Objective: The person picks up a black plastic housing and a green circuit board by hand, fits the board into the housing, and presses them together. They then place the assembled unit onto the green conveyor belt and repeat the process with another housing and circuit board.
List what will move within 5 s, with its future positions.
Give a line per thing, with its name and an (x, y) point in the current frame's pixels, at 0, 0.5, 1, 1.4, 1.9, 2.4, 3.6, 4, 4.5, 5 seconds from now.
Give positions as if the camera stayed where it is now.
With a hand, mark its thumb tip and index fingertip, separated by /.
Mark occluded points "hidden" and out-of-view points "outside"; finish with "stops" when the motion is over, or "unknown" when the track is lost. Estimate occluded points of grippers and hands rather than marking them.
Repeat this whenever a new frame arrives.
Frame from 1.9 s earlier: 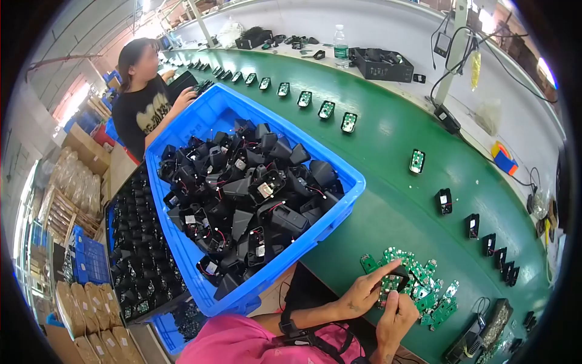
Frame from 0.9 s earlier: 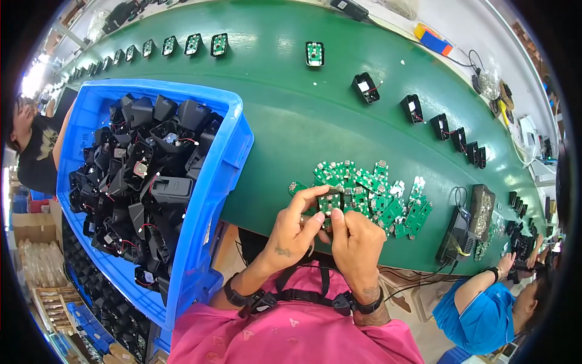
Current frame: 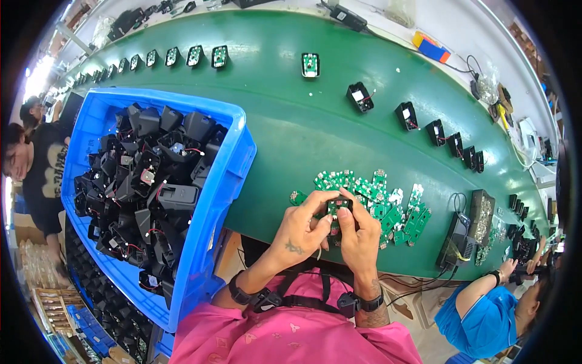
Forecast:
black plastic housing: (339, 214) (345, 183) (330, 90) (312, 68) stops
green circuit board: (336, 212) (346, 176) (329, 90) (312, 68) stops
black housing with green circuit board: (310, 65) (310, 65) (310, 65) (304, 54) (299, 54) (278, 63) stops
black plastic housing: (360, 97) (360, 97) (360, 97) (360, 97) (360, 97) (360, 97) (295, 230) (303, 231) (300, 221) (305, 203)
green circuit board: hidden hidden hidden hidden hidden hidden (328, 203) (317, 210) (313, 211) (310, 213)
left hand: (328, 216)/(335, 193) (325, 173)/(341, 183) (323, 91)/(323, 82) (323, 72)/(315, 72) (308, 70)/(296, 50) (360, 107)/(351, 70) (308, 232)/(304, 218) (321, 233)/(305, 224) (316, 229)/(303, 205) (316, 231)/(296, 186)
right hand: (341, 208)/(342, 190) (366, 214)/(365, 185) (376, 239)/(376, 219) (376, 246)/(374, 233) (374, 248)/(374, 234) (370, 245)/(373, 230) (327, 193)/(330, 195) (324, 203)/(329, 202) (320, 215)/(325, 211) (316, 233)/(319, 226)

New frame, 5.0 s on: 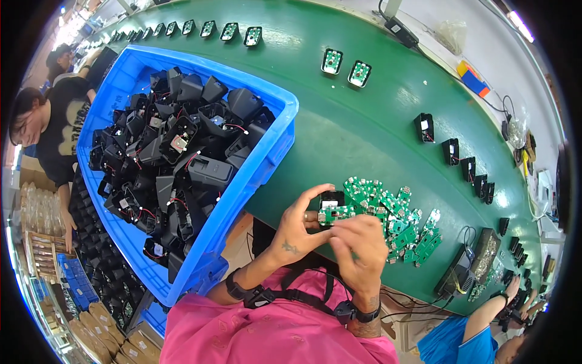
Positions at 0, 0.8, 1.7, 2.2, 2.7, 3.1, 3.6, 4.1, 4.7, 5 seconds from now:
black plastic housing: (332, 204) (343, 218) (346, 213) (348, 213) (345, 225) (345, 218) (346, 211) (336, 204) (334, 216) (349, 225)
green circuit board: (336, 215) (335, 221) (344, 224) (347, 226) (342, 229) (344, 226) (358, 215) (334, 203) (339, 223) (356, 230)
left hand: (335, 234)/(327, 185) (335, 228)/(339, 199) (333, 230)/(343, 199) (333, 232)/(353, 207) (339, 235)/(348, 202) (339, 232)/(351, 196) (342, 230)/(357, 198) (331, 214)/(338, 183) (337, 231)/(346, 197) (352, 239)/(364, 203)
right hand: (337, 235)/(342, 229) (348, 228)/(346, 219) (348, 234)/(349, 232) (351, 237)/(351, 234) (347, 234)/(349, 232) (352, 232)/(353, 231) (351, 232)/(353, 229) (354, 221)/(362, 200) (353, 223)/(356, 218) (374, 221)/(373, 216)

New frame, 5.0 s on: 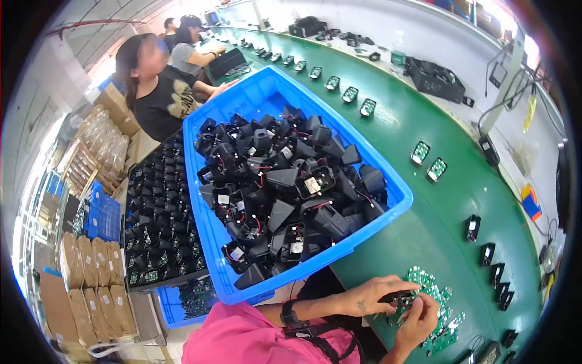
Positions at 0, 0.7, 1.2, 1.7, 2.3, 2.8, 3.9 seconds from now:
black plastic housing: (397, 298) (398, 282) (406, 287) (403, 289) stops
green circuit board: (400, 303) (398, 296) (393, 297) (400, 293) stops
left hand: (395, 309)/(416, 283) (389, 288)/(405, 267) (397, 293)/(414, 269) (387, 290)/(409, 268) (387, 294)/(400, 273) (390, 293)/(403, 274) (394, 289)/(405, 279)
right hand: (417, 300)/(416, 297) (399, 302)/(393, 306) (397, 300)/(394, 306) (403, 298)/(399, 304) (399, 298)/(402, 301) (403, 294)/(412, 284) (406, 293)/(414, 281)

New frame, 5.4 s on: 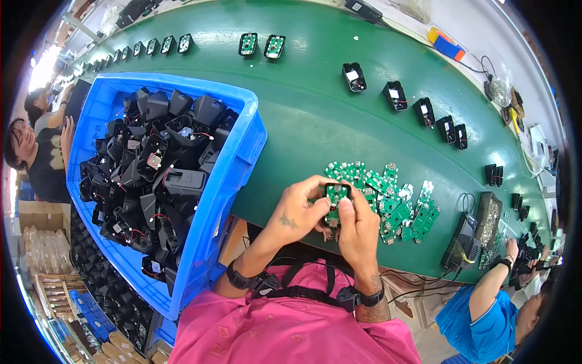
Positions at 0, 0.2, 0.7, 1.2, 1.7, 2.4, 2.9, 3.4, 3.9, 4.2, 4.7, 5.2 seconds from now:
black plastic housing: (336, 201) (336, 197) (343, 194) (353, 198) (315, 92) (315, 43) stops
green circuit board: (336, 201) (336, 197) (343, 194) (352, 198) (315, 91) (315, 43) stops
black plastic housing: (354, 77) (354, 77) (354, 77) (354, 77) (354, 77) (354, 77) (351, 68) (362, 169) (367, 207) (355, 201) (357, 225) (353, 219)
green circuit board: hidden hidden hidden hidden hidden hidden (344, 164) (397, 190) (392, 187) (389, 188) (395, 194) (401, 199)
left hand: (327, 200)/(335, 183) (323, 190)/(335, 193) (330, 190)/(338, 185) (330, 199)/(338, 176) (300, 91)/(299, 77) (334, 87)/(321, 56) (348, 89)/(329, 59) (356, 186)/(349, 141) (353, 225)/(365, 174) (345, 225)/(349, 173) (338, 242)/(356, 196) (350, 241)/(356, 181)
right hand: (346, 202)/(346, 182) (353, 207)/(349, 180) (351, 211)/(352, 179) (347, 205)/(347, 186) (327, 218)/(347, 184) (344, 202)/(357, 178) (348, 192)/(354, 180) (411, 184)/(394, 184) (404, 181)/(391, 187) (401, 183)/(393, 187) (371, 200)/(373, 202) (395, 189)/(385, 196)

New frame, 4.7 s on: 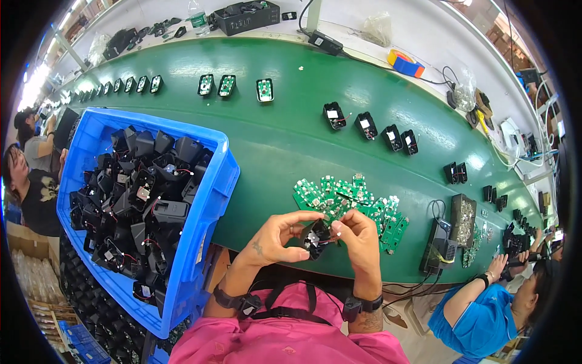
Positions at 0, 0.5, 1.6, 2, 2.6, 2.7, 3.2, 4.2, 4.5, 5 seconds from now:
black plastic housing: (317, 238) (311, 232) (318, 225) (320, 223) (316, 220) (315, 220) (319, 223) (311, 217) (307, 227) (312, 227)
green circuit board: (359, 210) (366, 214) (326, 226) (318, 226) (313, 227) (316, 227) (320, 233) (329, 221) (323, 230) (325, 228)
left hand: (308, 258)/(321, 217) (319, 256)/(317, 203) (325, 249)/(318, 201) (312, 236)/(314, 205) (311, 234)/(313, 208) (312, 234)/(313, 209) (310, 241)/(320, 210) (309, 236)/(315, 202) (319, 244)/(322, 207) (321, 234)/(326, 208)
right hand: (336, 219)/(339, 220) (359, 206)/(350, 214) (338, 214)/(334, 219) (332, 218)/(337, 222) (319, 232)/(317, 223) (317, 234)/(317, 229) (328, 244)/(329, 240) (332, 226)/(333, 223) (338, 224)/(339, 226) (336, 224)/(337, 236)

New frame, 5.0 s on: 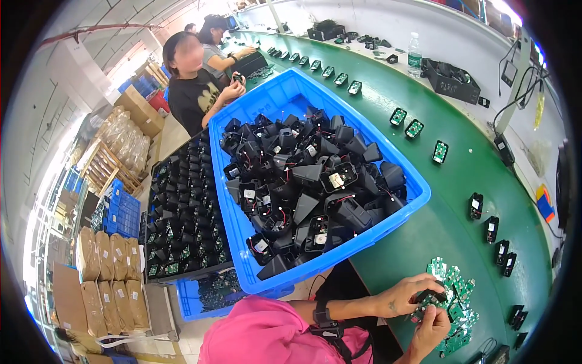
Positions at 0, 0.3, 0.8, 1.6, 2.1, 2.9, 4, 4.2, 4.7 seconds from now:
black plastic housing: (430, 298) (434, 294) (430, 297) (431, 293) (433, 292) (458, 173) (452, 166) stops
green circuit board: (426, 306) (430, 302) (431, 298) (431, 293) (433, 292) (458, 173) (452, 166) stops
black plastic housing: (476, 206) (476, 206) (476, 206) (476, 206) (476, 206) (476, 206) (422, 252) (419, 267) (419, 295)
green circuit board: hidden hidden hidden hidden hidden hidden (452, 274) (455, 279) (428, 318)
left hand: (422, 307)/(443, 291) (426, 300)/(442, 283) (419, 303)/(439, 283) (412, 296)/(422, 280) (413, 296)/(424, 280) (449, 165)/(444, 152) (432, 272)/(428, 234) (425, 286)/(424, 247) (414, 314)/(430, 278)
right hand: (434, 308)/(426, 318) (428, 308)/(422, 310) (435, 302)/(428, 311) (420, 302)/(417, 315) (424, 297)/(434, 285) (408, 306)/(413, 303) (446, 270)/(455, 273) (454, 282)/(453, 293) (449, 304)/(438, 301)

